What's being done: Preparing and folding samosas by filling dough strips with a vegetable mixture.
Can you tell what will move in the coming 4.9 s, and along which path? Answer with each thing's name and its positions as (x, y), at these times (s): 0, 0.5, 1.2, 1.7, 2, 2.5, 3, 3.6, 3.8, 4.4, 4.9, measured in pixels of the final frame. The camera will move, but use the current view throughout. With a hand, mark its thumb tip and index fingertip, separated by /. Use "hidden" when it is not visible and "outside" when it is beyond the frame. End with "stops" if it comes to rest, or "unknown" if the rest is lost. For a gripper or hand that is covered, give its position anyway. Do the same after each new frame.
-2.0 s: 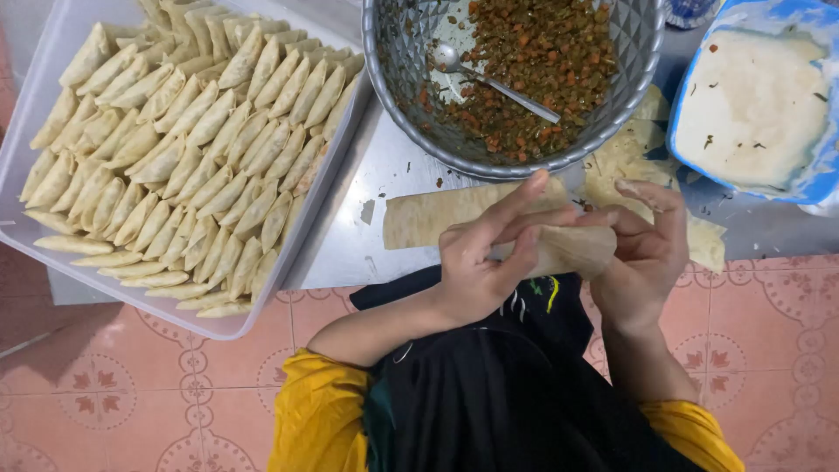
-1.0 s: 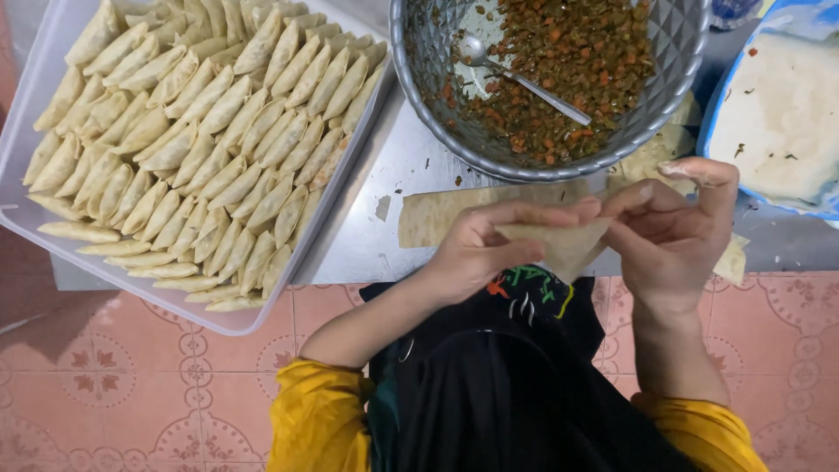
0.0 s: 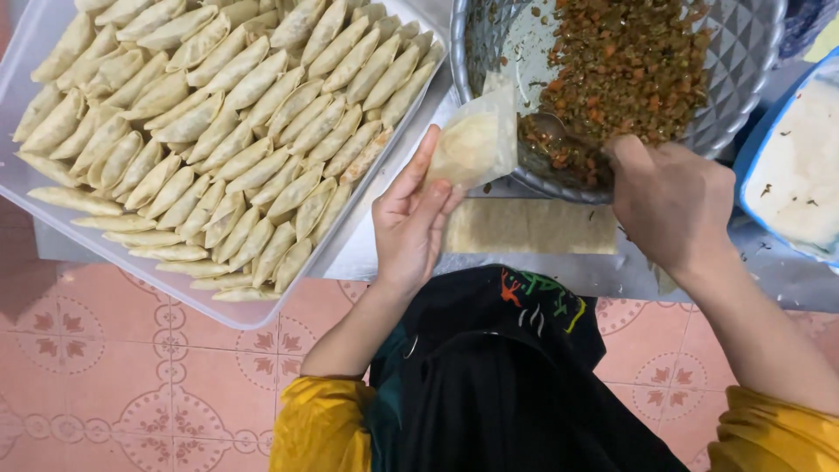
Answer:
metal spoon: (577, 142) (594, 163) (596, 189) (592, 154) (602, 163) (585, 150) (583, 170) (637, 166) (632, 174) (658, 149) (613, 186)
samosa dough strip: (475, 142) (487, 141) (567, 164) (514, 160) (497, 155) (495, 154) (472, 144) (549, 156) (550, 161) (551, 166) (539, 158)
left hand: (444, 184)/(430, 133) (457, 185)/(438, 135) (519, 186)/(529, 134) (479, 198)/(480, 152) (460, 193)/(455, 153) (462, 186)/(454, 143) (438, 178)/(430, 138) (518, 187)/(515, 140) (518, 192)/(517, 143) (517, 199)/(518, 150) (515, 193)/(506, 143)
right hand: (629, 159)/(623, 160) (643, 175)/(654, 152) (648, 233)/(666, 267) (649, 176)/(640, 165) (651, 177)/(660, 148) (631, 163)/(638, 160) (641, 180)/(652, 160) (709, 219)/(739, 209) (708, 226)/(734, 221) (710, 200)/(740, 205) (699, 241)/(715, 247)

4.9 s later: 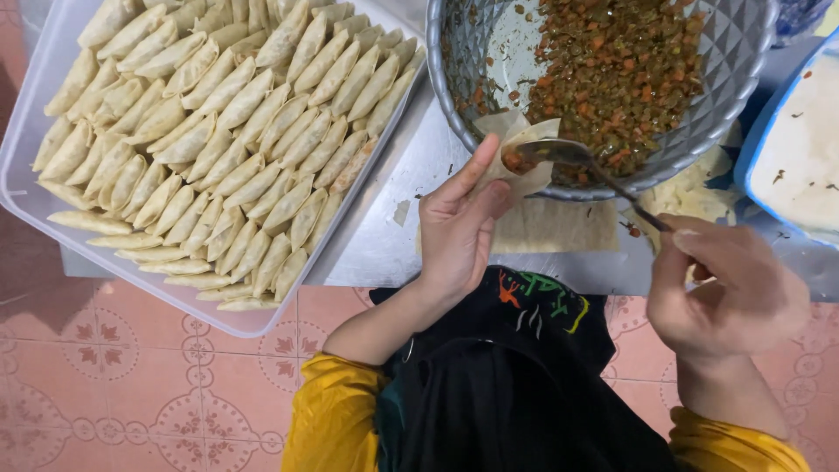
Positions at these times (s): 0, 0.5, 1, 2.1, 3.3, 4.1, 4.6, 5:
metal spoon: (603, 178) (655, 122) (548, 73) stops
samosa dough strip: (520, 155) (525, 158) (553, 207) (532, 263) (543, 203) (593, 236) (580, 238) (577, 226)
left hand: (498, 191)/(488, 142) (498, 190)/(491, 142) (522, 230)/(528, 187) (538, 213)/(551, 165) (531, 214)/(533, 227) (573, 235)/(619, 200) (567, 217)/(572, 237) (562, 224)/(573, 223)
right hand: (682, 231)/(696, 237) (710, 189)/(710, 194) (600, 256)/(652, 189) (564, 286)/(541, 264) (820, 175)/(785, 143) (597, 260)/(687, 191) (618, 244)/(725, 234) (610, 241)/(671, 211)

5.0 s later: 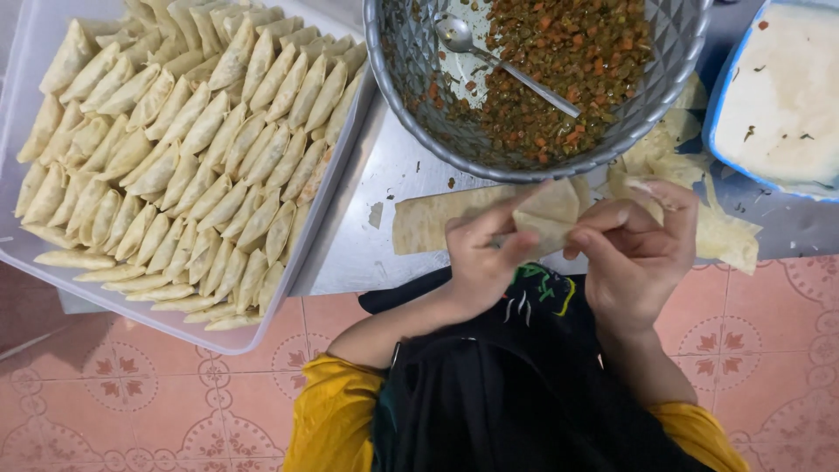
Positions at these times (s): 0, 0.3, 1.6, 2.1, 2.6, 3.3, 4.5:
samosa dough strip: (545, 218) (530, 209) (475, 254) hidden hidden hidden hidden
samosa dough strip: hidden hidden hidden (461, 225) (461, 225) (482, 219) (586, 225)
left hand: (531, 218)/(544, 215) (535, 229)/(522, 173) (487, 262)/(488, 210) (212, 29)/(192, 32) unknown
right hand: (579, 230)/(635, 194) (574, 221)/(666, 167) (512, 260)/(529, 217) (564, 229)/(603, 184) (550, 221)/(582, 182) (458, 263)/(476, 204) (654, 242)/(680, 216)

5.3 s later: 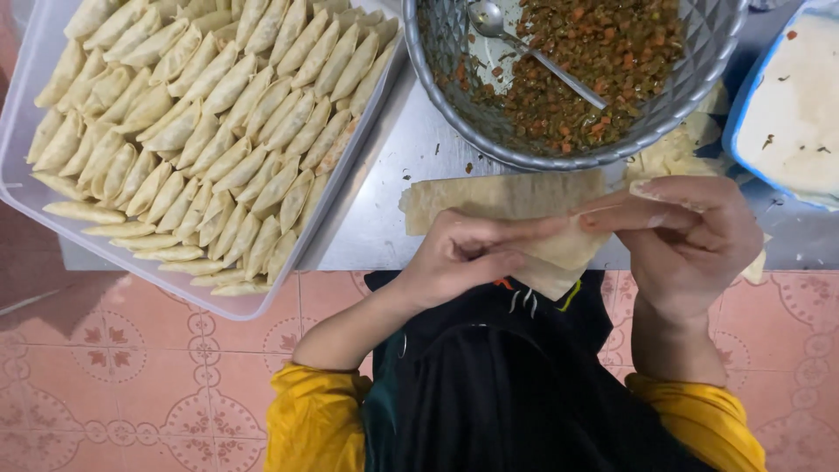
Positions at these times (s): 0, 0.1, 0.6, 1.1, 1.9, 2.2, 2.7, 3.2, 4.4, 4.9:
metal spoon: (535, 55) (535, 55) (535, 55) (535, 55) (535, 55) (535, 55) (583, 34) (557, 111) (596, 121) (654, 122)
samosa dough strip: (557, 249) (559, 246) (559, 266) (534, 236) (540, 221) (510, 229) (440, 158) (375, 164) (508, 145) (537, 142)
left hand: (517, 254)/(549, 220) (518, 252)/(544, 219) (505, 228)/(519, 165) (495, 214)/(529, 168) (507, 212)/(539, 178) (479, 260)/(502, 224) (410, 205)/(395, 151) (363, 208)/(339, 156) (486, 164)/(481, 114) (494, 160)/(506, 108)
right hand: (631, 206)/(650, 178) (635, 199)/(650, 169) (551, 245)/(572, 186) (568, 226)/(601, 176) (587, 196)/(637, 153) (559, 119)/(570, 65) (627, 69)/(625, 55) (598, 114)/(615, 112) (649, 154)/(675, 142) (692, 182)/(714, 190)

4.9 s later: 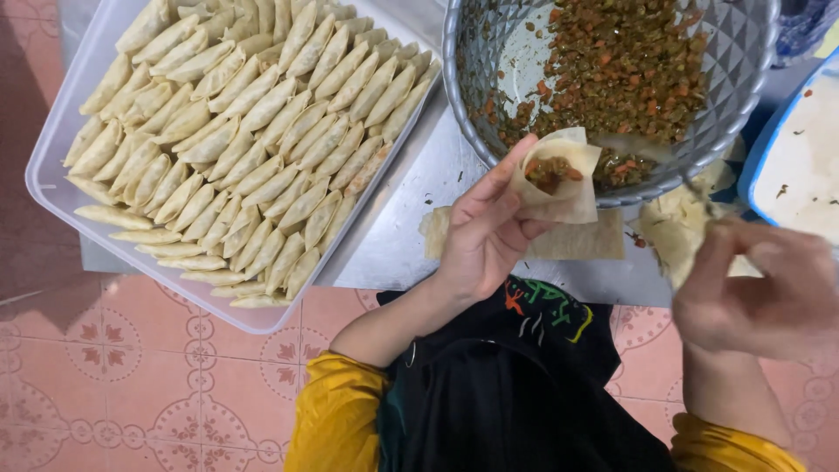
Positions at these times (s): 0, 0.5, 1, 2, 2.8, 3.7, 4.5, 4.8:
metal spoon: (669, 164) (569, 124) stops
samosa dough strip: (557, 178) (573, 224) (575, 238) (576, 268) (559, 224) (630, 295) (601, 241) (599, 242)
left hand: (515, 193)/(528, 143) (542, 247)/(550, 199) (556, 260)/(581, 207) (572, 257)/(586, 168) (545, 234)/(557, 238) (616, 296)/(650, 256) (596, 268)/(586, 202) (583, 266)/(588, 221)
right hand: (705, 225)/(727, 235) (638, 284)/(694, 216) (614, 283)/(648, 252) (582, 265)/(706, 210) (820, 179)/(798, 148) (642, 273)/(664, 195) (633, 263)/(725, 228) (637, 226)/(636, 219)

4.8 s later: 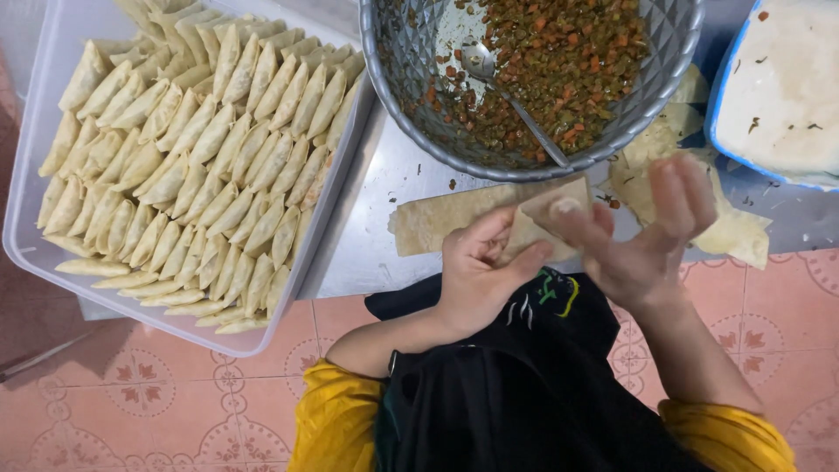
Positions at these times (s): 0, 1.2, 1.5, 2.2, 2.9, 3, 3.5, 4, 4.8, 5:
samosa dough strip: (548, 223) (472, 245) hidden hidden hidden hidden hidden hidden hidden hidden
samosa dough strip: hidden hidden (457, 225) (457, 225) (484, 223) (488, 223) (489, 225) (711, 236) (557, 308) (553, 307)
left hand: (540, 249)/(540, 202) (453, 249)/(454, 224) (164, 74)/(142, 82) unknown
right hand: (581, 202)/(570, 197) (511, 259)/(543, 225) (531, 236)/(575, 207) (526, 234)/(536, 214) (464, 262)/(481, 202) (467, 253)/(492, 199) (554, 229)/(580, 206) (787, 238)/(802, 213) (619, 266)/(674, 236) (637, 267)/(677, 250)

